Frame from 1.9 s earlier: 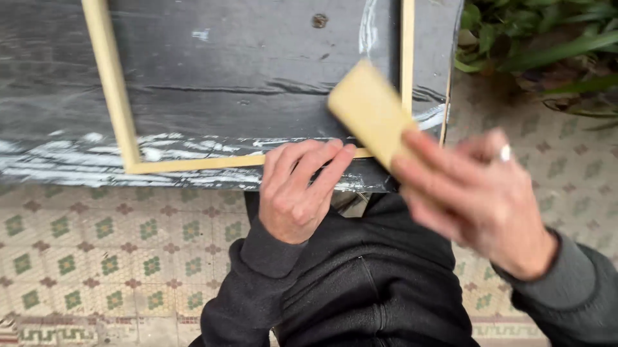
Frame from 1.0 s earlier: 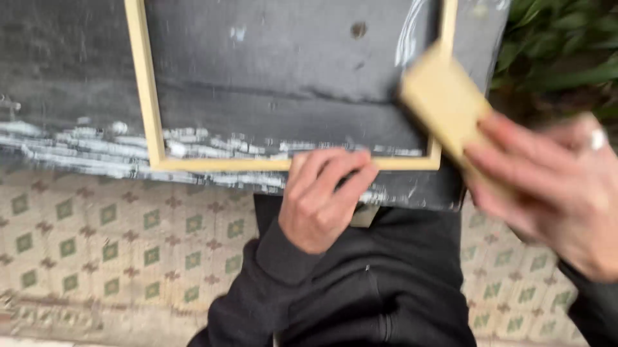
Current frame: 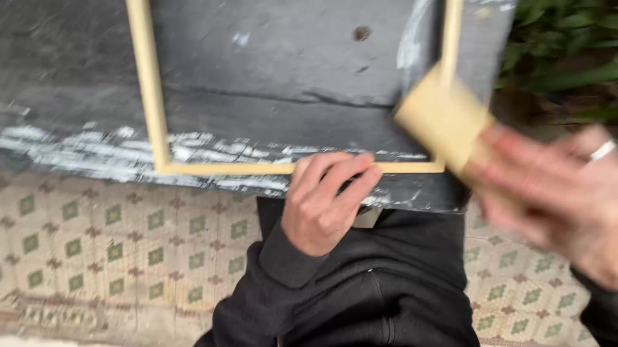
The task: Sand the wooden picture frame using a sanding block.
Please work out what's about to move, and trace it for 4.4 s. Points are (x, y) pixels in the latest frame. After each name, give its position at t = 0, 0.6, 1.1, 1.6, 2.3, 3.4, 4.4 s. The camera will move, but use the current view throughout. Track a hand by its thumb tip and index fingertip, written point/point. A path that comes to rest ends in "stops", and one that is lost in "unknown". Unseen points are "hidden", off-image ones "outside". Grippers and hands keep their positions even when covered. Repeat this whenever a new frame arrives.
tan sanding block: (464, 143) (440, 124) (445, 124) (460, 123) (450, 161) (455, 145) (453, 162)
light wooden picture frame: (299, 69) (292, 77) (290, 76) (289, 79) (287, 63) (288, 79) (292, 71)
right hand: (443, 202)/(434, 164) (466, 207)/(467, 159) (467, 204)/(466, 162) (469, 200)/(468, 161) (461, 210)/(456, 169) (460, 213)/(455, 177) (464, 213)/(459, 181)

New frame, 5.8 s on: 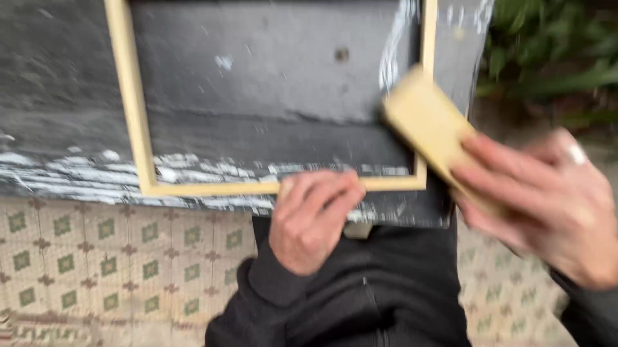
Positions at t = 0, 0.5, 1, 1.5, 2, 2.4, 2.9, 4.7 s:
tan sanding block: (447, 147) (446, 165) (431, 183) (410, 177) (405, 168) (447, 170) (440, 181) (563, 223)
light wooden picture frame: (278, 89) (282, 84) (275, 83) (271, 87) (277, 90) (284, 92) (279, 85) (301, 89)
left hand: (351, 194)/(357, 180) (348, 196)/(358, 181) (347, 199)/(358, 181) (350, 198)/(358, 182) (351, 197)/(364, 181) (354, 207)/(365, 191) (349, 208)/(361, 189) (449, 243)/(475, 217)
right hand: (455, 210)/(446, 177) (459, 220)/(447, 192) (459, 231)/(446, 195) (451, 226)/(441, 187) (452, 219)/(446, 190) (461, 231)/(451, 200) (454, 231)/(443, 199) (570, 263)/(564, 212)

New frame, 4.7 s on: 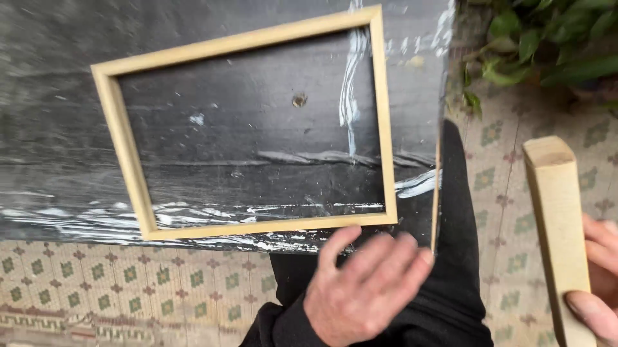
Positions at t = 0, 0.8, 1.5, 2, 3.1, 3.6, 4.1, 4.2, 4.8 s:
tan sanding block: (562, 246) (449, 245) (372, 181) (376, 188) (354, 162) (347, 173) (361, 179) (328, 206) (363, 212)
light wooden picture frame: (253, 130) (274, 123) (258, 139) (255, 136) (245, 125) (250, 134) (251, 137) (238, 133) (242, 126)
left hand: (406, 273)/(424, 250) (302, 244)/(312, 220) (303, 226)/(299, 223) (301, 229)/(299, 222) (303, 231)/(299, 224) (301, 238)/(298, 231) (298, 237)/(295, 229) (302, 233)/(298, 226) (295, 225)/(290, 220)
right hand: (567, 292)/(566, 233) (461, 293)/(469, 255) (398, 233)/(380, 211) (403, 238)/(384, 216) (398, 229)/(390, 195) (377, 229)/(360, 201) (388, 233)/(369, 206) (359, 263)/(336, 241) (398, 274)/(377, 241)

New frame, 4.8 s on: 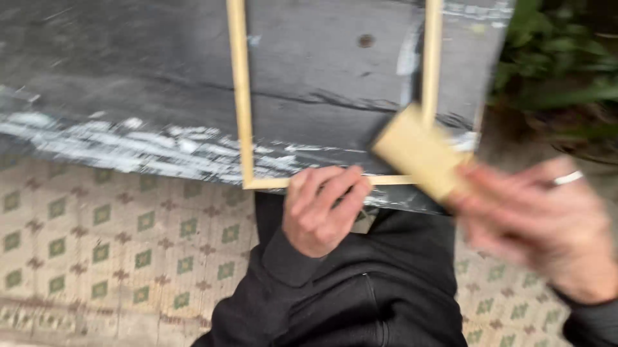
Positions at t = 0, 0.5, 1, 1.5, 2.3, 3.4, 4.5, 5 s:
tan sanding block: (436, 171) (432, 178) (406, 168) (401, 164) (404, 159) (440, 140) (402, 142) (414, 136)
light wooden picture frame: (334, 64) (335, 68) (330, 65) (330, 68) (324, 65) (338, 80) (327, 75) (333, 78)
right hand: (466, 233)/(459, 194) (460, 234)/(451, 201) (436, 232)/(427, 197) (427, 225)/(416, 192) (419, 216)/(421, 183) (458, 194)/(458, 164) (447, 230)/(432, 198) (427, 206)/(429, 164)

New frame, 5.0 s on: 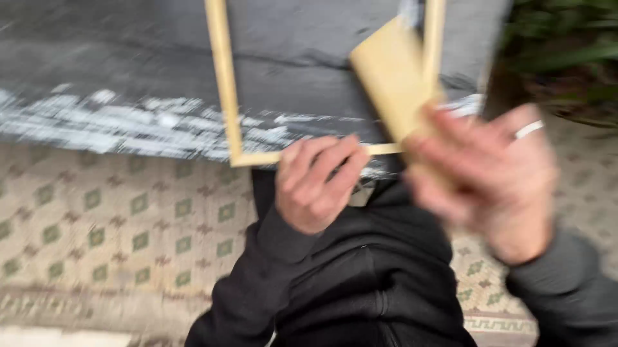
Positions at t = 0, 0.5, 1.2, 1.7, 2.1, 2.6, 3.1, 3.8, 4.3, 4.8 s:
tan sanding block: (410, 106) (406, 103) (434, 112) (442, 98) (433, 113) (448, 116) (435, 113) (405, 103) (423, 92) (432, 110)
light wooden picture frame: (324, 40) (324, 37) (332, 36) (339, 28) (329, 30) (327, 38) (331, 51) (330, 47) (335, 40) (332, 48)
right hand: (423, 180)/(427, 136) (414, 175)/(418, 137) (447, 174)/(451, 132) (452, 165)/(457, 122) (433, 179)/(435, 130) (456, 181)/(455, 142) (448, 181)/(442, 145) (448, 166)/(429, 138) (459, 162)/(445, 123) (468, 180)/(454, 136)

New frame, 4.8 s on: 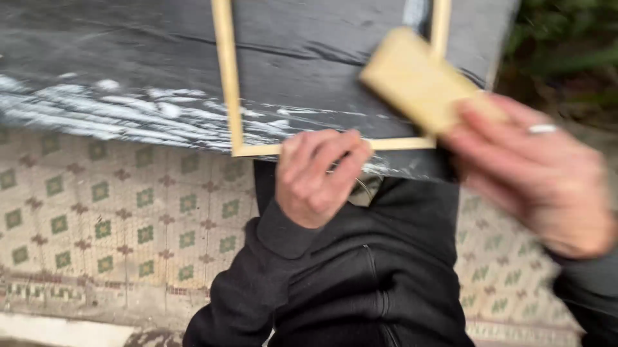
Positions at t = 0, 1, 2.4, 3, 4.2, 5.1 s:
tan sanding block: (436, 101) (454, 100) (404, 111) (417, 141) (451, 114) (410, 126)
light wooden picture frame: (332, 37) (333, 19) (326, 10) (328, 14) (331, 35) (327, 7)
left hand: (351, 167)/(361, 148) (356, 157)/(365, 138) (358, 159)/(366, 144) (358, 155)/(366, 143) (352, 163)/(359, 148) (366, 160)/(373, 146)
right hand: (473, 175)/(458, 128) (458, 162)/(464, 119) (431, 182)/(422, 142) (447, 208)/(432, 167) (457, 169)/(462, 131) (438, 193)/(433, 154)

